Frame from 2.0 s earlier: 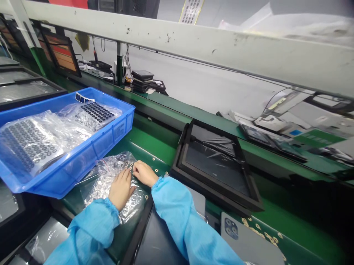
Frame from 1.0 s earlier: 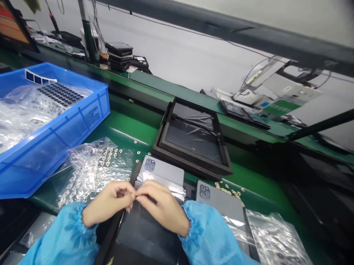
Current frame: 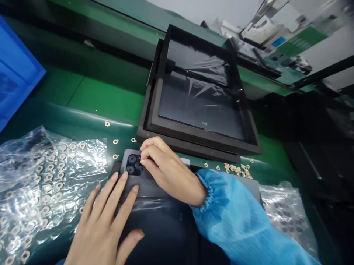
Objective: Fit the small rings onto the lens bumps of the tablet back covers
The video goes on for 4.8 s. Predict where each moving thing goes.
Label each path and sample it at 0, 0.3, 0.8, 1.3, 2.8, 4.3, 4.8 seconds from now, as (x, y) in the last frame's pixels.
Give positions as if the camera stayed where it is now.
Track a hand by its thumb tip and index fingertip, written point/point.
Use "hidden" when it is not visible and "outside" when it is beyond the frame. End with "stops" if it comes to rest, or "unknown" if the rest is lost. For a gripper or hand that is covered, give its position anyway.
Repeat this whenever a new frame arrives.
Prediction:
small black lens ring: hidden hidden hidden hidden hidden (94, 179) (103, 251)
left hand: (138, 224)/(139, 189) (141, 224)/(141, 188) (144, 222)/(143, 187) (143, 220)/(142, 187) (70, 166)/(78, 156) (74, 177)/(85, 168) (104, 246)/(111, 241)
right hand: (145, 159)/(143, 165) (143, 157)/(141, 164) (142, 156)/(140, 163) (144, 164)/(138, 163) (75, 149)/(74, 145) (87, 175)/(90, 176) (107, 257)/(103, 248)

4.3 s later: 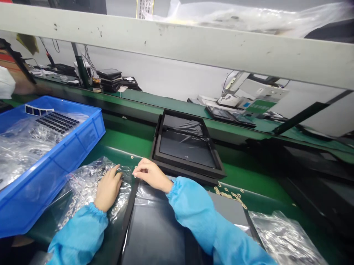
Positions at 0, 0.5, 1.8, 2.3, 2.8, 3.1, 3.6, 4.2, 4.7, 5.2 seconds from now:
small black lens ring: (135, 174) (141, 197) (148, 180) stops
small black lens ring: hidden hidden hidden hidden hidden hidden hidden (114, 171) (129, 187) (139, 197)
left hand: (121, 180)/(125, 177) (139, 200)/(141, 203) unknown
right hand: (132, 173)/(132, 175) (143, 197)/(141, 194) (151, 175)/(150, 178) (152, 175)/(149, 179) (155, 172)/(148, 169) (155, 171)/(150, 170) (119, 171)/(116, 175) (118, 173)/(117, 175) (130, 186)/(128, 189) (141, 197)/(138, 203)

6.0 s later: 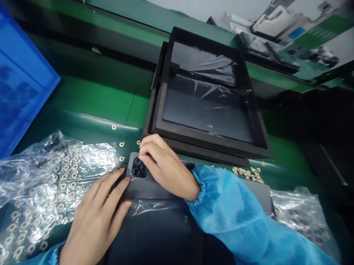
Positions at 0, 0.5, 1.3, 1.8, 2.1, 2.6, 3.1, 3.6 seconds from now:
small black lens ring: hidden hidden hidden hidden hidden (94, 223) outside outside
left hand: (128, 200)/(131, 179) (133, 199)/(134, 172) (101, 188)/(98, 167) (75, 175)/(85, 157) (75, 175)/(83, 158) (96, 247)/(104, 235) outside unknown
right hand: (142, 154)/(141, 161) (137, 157)/(135, 162) (86, 159)/(84, 162) (77, 156)/(79, 152) (70, 158)/(73, 154) (83, 250)/outside outside unknown

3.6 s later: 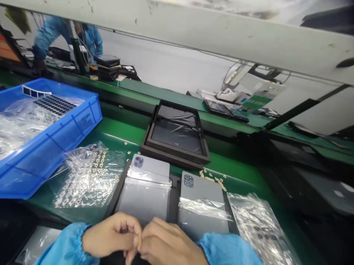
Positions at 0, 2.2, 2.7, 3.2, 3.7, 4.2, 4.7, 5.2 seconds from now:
small black lens ring: (139, 249) (195, 179) (192, 181) stops
small black lens ring: hidden hidden hidden hidden hidden hidden (99, 168) (121, 190)
right hand: (140, 250)/(140, 256) (200, 176)/(201, 178) (198, 177)/(198, 179) (207, 191)/(195, 181) (115, 168)/(113, 172) (103, 165)/(100, 167) (100, 167)/(99, 166) (123, 187)/(121, 194)

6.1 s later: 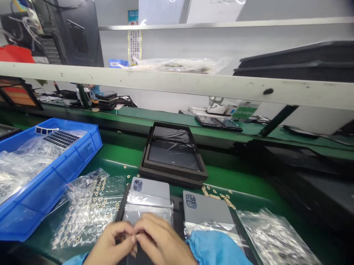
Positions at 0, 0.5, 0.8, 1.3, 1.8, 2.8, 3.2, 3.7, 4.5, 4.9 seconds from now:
small black lens ring: (135, 236) (181, 217) (203, 208) (198, 198) (194, 201) (195, 200) (195, 200) (194, 202) stops
right hand: (139, 235)/(134, 238) outside (203, 207)/(205, 213) (201, 195)/(203, 198) (197, 195)/(197, 198) (198, 193)/(199, 197) (198, 193)/(198, 197) (198, 197)/(197, 200) (203, 190)/(199, 192) (198, 182)/(193, 181)

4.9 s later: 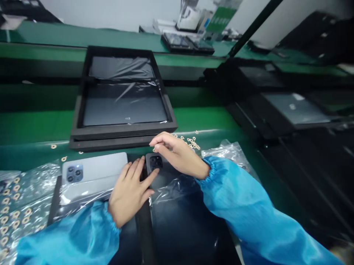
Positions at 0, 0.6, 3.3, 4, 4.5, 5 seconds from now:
small black lens ring: hidden (14, 218) hidden hidden (156, 155) (154, 156)
left hand: (156, 189)/(159, 169) (5, 250)/(21, 231) unknown
right hand: (156, 146)/(150, 147) (19, 216)/(19, 222) unknown

